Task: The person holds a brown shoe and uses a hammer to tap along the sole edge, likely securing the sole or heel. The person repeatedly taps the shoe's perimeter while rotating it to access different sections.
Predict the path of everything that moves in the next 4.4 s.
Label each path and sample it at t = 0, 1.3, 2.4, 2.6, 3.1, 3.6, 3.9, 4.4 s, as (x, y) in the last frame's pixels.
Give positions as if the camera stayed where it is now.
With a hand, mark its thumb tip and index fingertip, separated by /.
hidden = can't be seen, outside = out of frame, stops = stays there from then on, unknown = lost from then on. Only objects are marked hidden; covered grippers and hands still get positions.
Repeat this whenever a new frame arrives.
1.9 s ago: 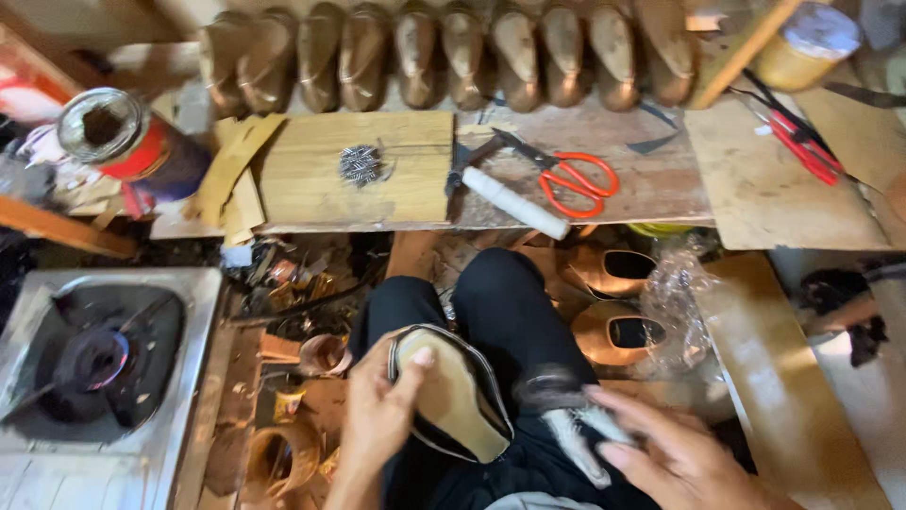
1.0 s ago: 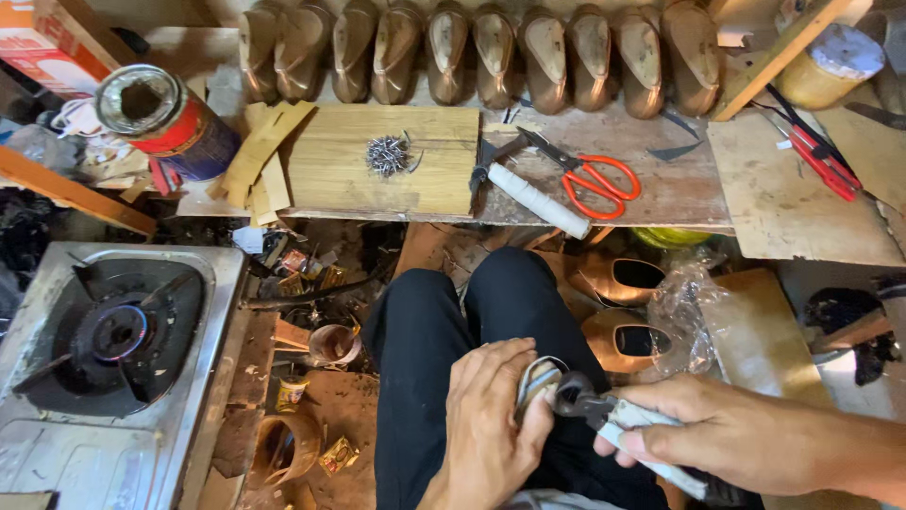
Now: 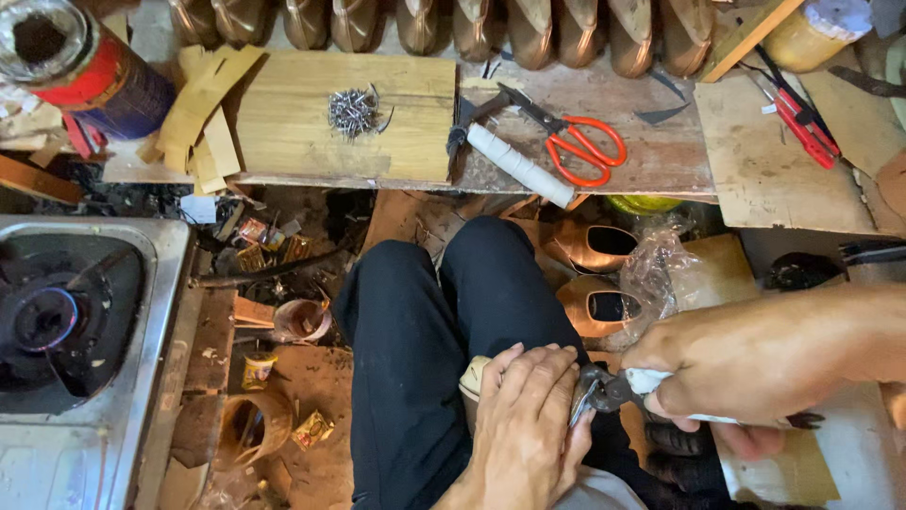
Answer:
brown shoe on a last: (488, 390) (436, 315) (463, 334) (440, 317) (386, 244) (352, 233) (329, 211) (361, 198)
lasting pliers with white-wrapped handles: (640, 387) (461, 268) (487, 278) (449, 256) (424, 206) (459, 304) (478, 304) (478, 304)
left hand: (586, 420)/(578, 362) (420, 268)/(436, 234) (450, 287)/(458, 237) (416, 277)/(429, 226) (358, 213)/(368, 171) (336, 209)/(331, 167) (282, 177)/(264, 137) (295, 200)/(305, 175)
right hand: (677, 406)/(692, 419) (483, 308)/(481, 287) (494, 309)/(506, 311) (477, 291)/(486, 281) (453, 261)/(447, 252) (485, 326)/(483, 317) (500, 291)/(497, 278) (430, 253)/(441, 209)

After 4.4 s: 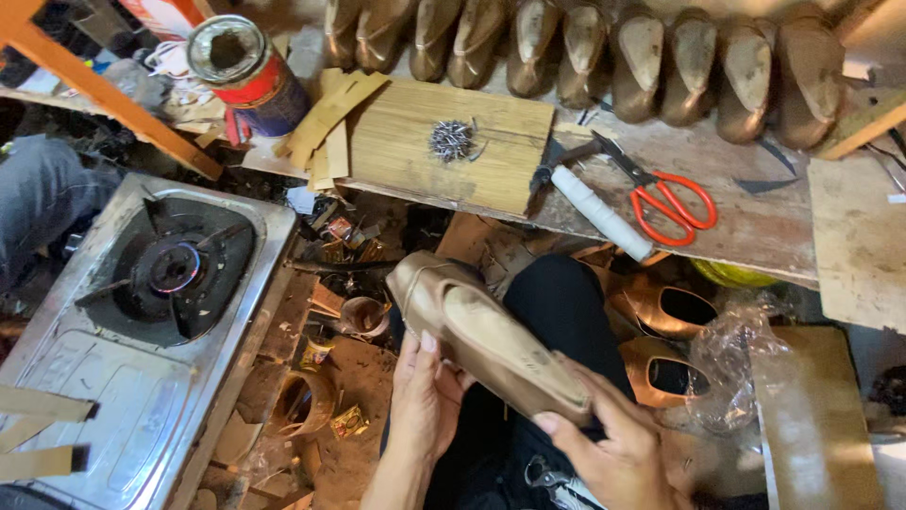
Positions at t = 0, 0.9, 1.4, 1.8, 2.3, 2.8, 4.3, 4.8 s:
brown shoe on a last: (488, 340) (535, 386) (545, 392) (550, 404) (552, 385) (524, 282) (493, 268) (523, 268)
lasting pliers with white-wrapped handles: (563, 486) (563, 486) (563, 486) (563, 486) (582, 451) (598, 421) (575, 253) (596, 265)
left hand: (427, 337)/(436, 302) (501, 381)/(516, 346) (490, 383)/(491, 386) (496, 376)/(557, 356) (511, 359)/(543, 335) (563, 320)/(547, 279) (544, 287)/(530, 258) (567, 292)/(563, 263)
right hand: (550, 416)/(568, 367) (586, 378)/(574, 360) (605, 388)/(613, 393) (613, 401)/(614, 396) (592, 385)/(591, 370) (605, 443)/(600, 390) (565, 270)/(564, 260) (602, 291)/(610, 290)

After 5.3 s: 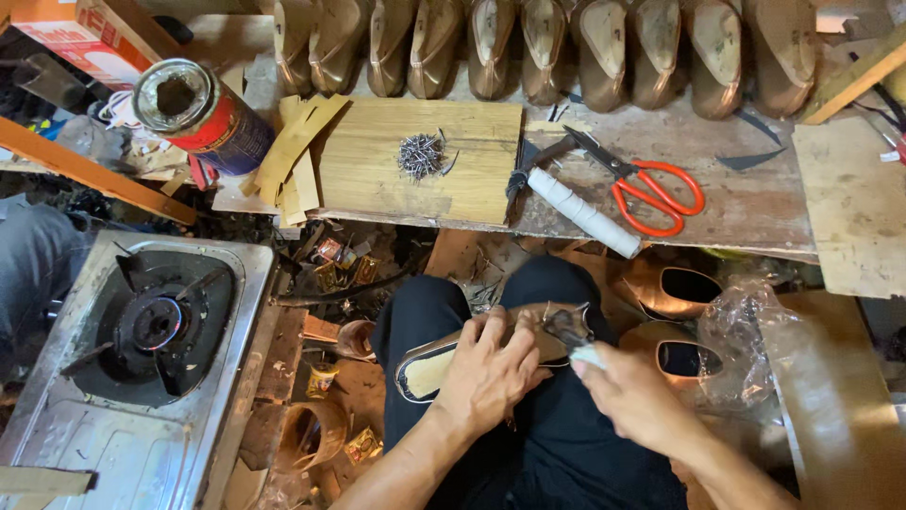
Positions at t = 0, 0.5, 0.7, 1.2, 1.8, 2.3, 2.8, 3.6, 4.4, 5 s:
brown shoe on a last: (488, 347) (500, 335) (498, 330) (501, 338) (483, 386) (505, 359) (467, 379) (451, 343) (486, 349) (491, 337)
lasting pliers with white-wrapped handles: (580, 347) (651, 334) (612, 337) (576, 339) (638, 365) (577, 423) (480, 467) (461, 405) (504, 419) (500, 443)
left hand: (545, 376)/(532, 338) (550, 363)/(534, 328) (553, 361)/(534, 330) (552, 360)/(538, 331) (587, 381)/(568, 329) (458, 399)/(437, 362) (420, 463)/(409, 431) (399, 405)/(397, 370) (438, 398)/(434, 355) (438, 423)/(447, 364)
right hand: (577, 370)/(585, 387) (646, 323)/(620, 324) (589, 344)/(582, 355) (578, 361)/(575, 369) (627, 378)/(608, 364) (570, 435)/(552, 410) (479, 494)/(463, 448) (460, 424)/(461, 408) (484, 441)/(482, 429) (492, 451)/(484, 448)

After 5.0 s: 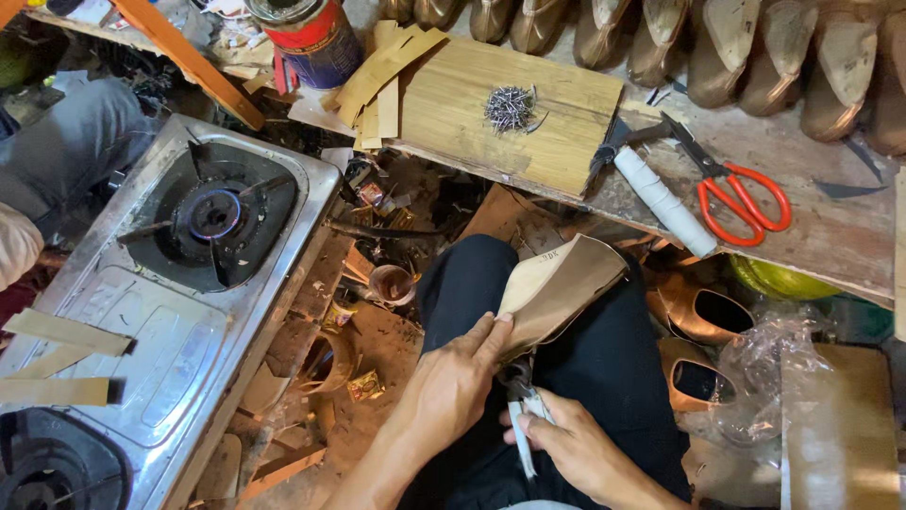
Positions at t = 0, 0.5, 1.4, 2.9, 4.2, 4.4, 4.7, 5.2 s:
brown shoe on a last: (555, 295) (538, 292) (504, 311) (591, 371) (584, 378) (593, 381) (557, 354) (579, 372)
lasting pliers with white-wrapped handles: (524, 411) (522, 405) (537, 108) (631, 324) (649, 340) (654, 317) (610, 304) (651, 316)
left hand: (478, 370)/(503, 311) (468, 365)/(486, 308) (445, 370)/(450, 312) (625, 331)/(609, 267) (610, 306)/(597, 273) (620, 313)/(607, 275) (584, 275)/(589, 250) (615, 301)/(606, 267)
right hand: (521, 414)/(508, 411) (516, 416)/(507, 419) (549, 124)/(538, 104) (666, 356)/(642, 299) (644, 346)/(634, 339) (683, 345)/(653, 307) (615, 329)/(613, 279) (669, 340)/(645, 295)

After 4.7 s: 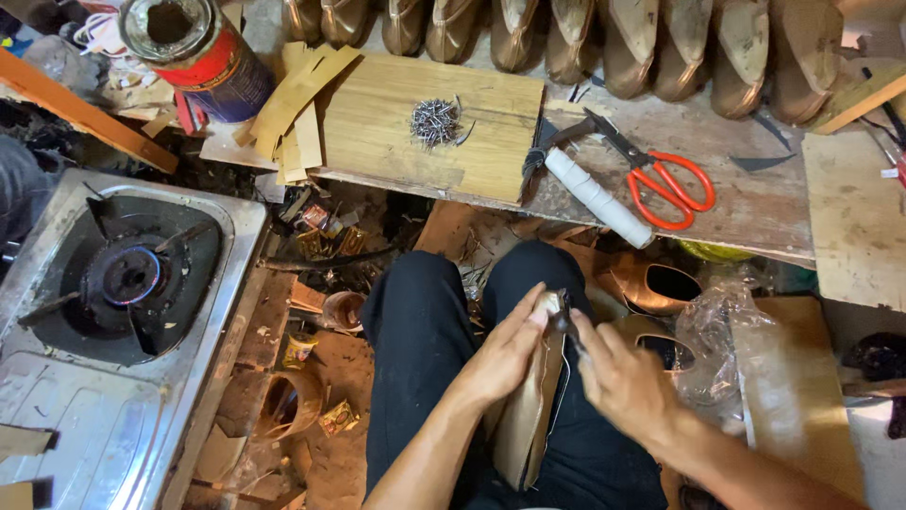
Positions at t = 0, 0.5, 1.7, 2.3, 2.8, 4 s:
brown shoe on a last: (527, 397) (550, 414) (547, 432) (544, 447) (537, 440) (530, 475)
lasting pliers with white-wrapped handles: (572, 333) (609, 340) (584, 370) (583, 377) (557, 371) (565, 416)
left hand: (542, 313)/(543, 280) (575, 335)/(562, 297) (559, 347)/(556, 313) (556, 363)/(558, 331) (543, 357)/(553, 331) (533, 406)/(544, 378)
right hand: (580, 358)/(571, 307) (633, 365)/(604, 319) (588, 394)/(586, 342) (593, 412)/(595, 359) (569, 409)/(579, 356) (582, 464)/(576, 414)

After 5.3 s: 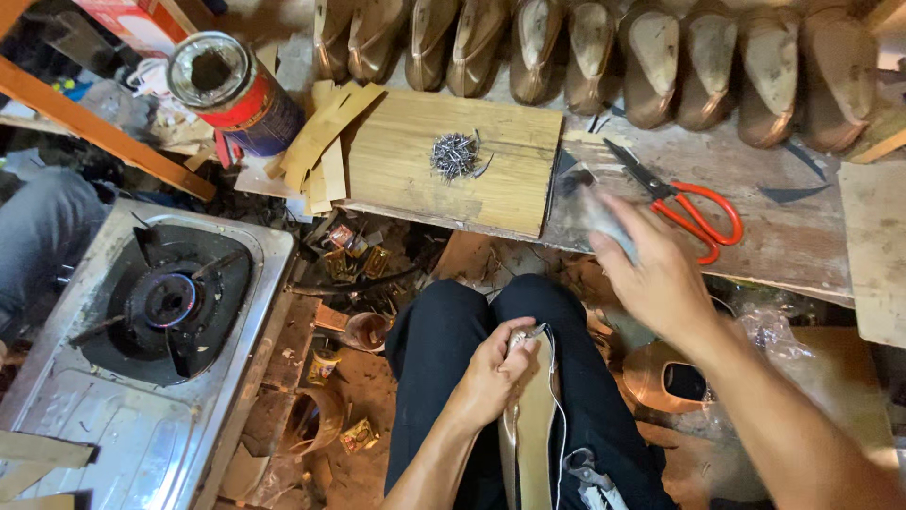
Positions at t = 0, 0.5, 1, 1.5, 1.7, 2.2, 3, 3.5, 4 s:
brown shoe on a last: (531, 422) (524, 395) (520, 395) (518, 373) (511, 370) (512, 388) (517, 399) (524, 397) (520, 406)
hammer with white-wrapped handle: (606, 220) (689, 367) (557, 341) (735, 336) (554, 321) (569, 329) (583, 348) (684, 407) (554, 372)
left hand: (527, 350)/(533, 331) (527, 327)/(530, 311) (525, 332)/(522, 304) (475, 279)/(525, 289) (477, 273)/(519, 279) (465, 282)/(524, 294) (461, 289)/(527, 297) (472, 291)/(533, 301) (471, 300)/(527, 310)
right hand: (598, 243)/(606, 200) (620, 358)/(608, 341) (564, 344)/(560, 324) (637, 333)/(610, 303) (547, 330)/(555, 309) (564, 360)/(567, 339) (566, 376)/(565, 347) (611, 430)/(598, 379) (562, 402)/(557, 356)

